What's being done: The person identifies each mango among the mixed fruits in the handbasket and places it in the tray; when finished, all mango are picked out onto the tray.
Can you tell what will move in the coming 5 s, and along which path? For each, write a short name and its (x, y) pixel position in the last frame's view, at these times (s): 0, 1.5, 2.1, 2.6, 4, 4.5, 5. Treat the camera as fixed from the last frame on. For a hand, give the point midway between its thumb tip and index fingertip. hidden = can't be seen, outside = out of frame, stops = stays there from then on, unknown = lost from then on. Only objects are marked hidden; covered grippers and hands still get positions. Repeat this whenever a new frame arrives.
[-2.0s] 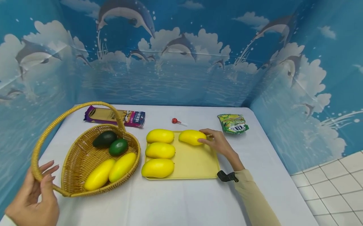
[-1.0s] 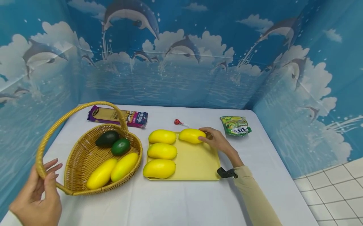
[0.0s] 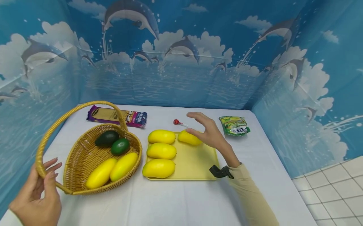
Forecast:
yellow mango: (123, 166) (123, 166) (123, 167) (121, 166) (158, 153) (181, 153) (193, 153)
right hand: (192, 123) (117, 162) (124, 165) (124, 163) (163, 150) (187, 152) (198, 153)

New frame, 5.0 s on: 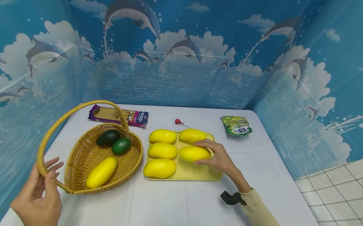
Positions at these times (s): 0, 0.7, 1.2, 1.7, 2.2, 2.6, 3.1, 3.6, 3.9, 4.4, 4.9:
right hand: (200, 153) (199, 153) (198, 152) (196, 150) (195, 153) (195, 154) (194, 153) (192, 153) (184, 151) (151, 158) (114, 162)

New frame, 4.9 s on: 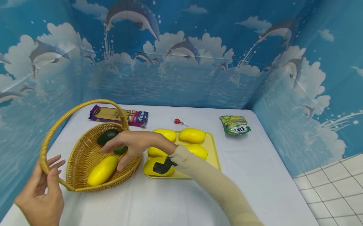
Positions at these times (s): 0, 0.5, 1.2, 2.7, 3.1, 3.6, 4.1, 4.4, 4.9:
yellow mango: (102, 171) (102, 171) (102, 172) (106, 165) (130, 162) (166, 154) (189, 159) (195, 164) (194, 166)
right hand: (114, 160) (100, 158) (105, 163) (112, 160) (136, 158) (175, 151) (196, 159) (201, 165) (200, 168)

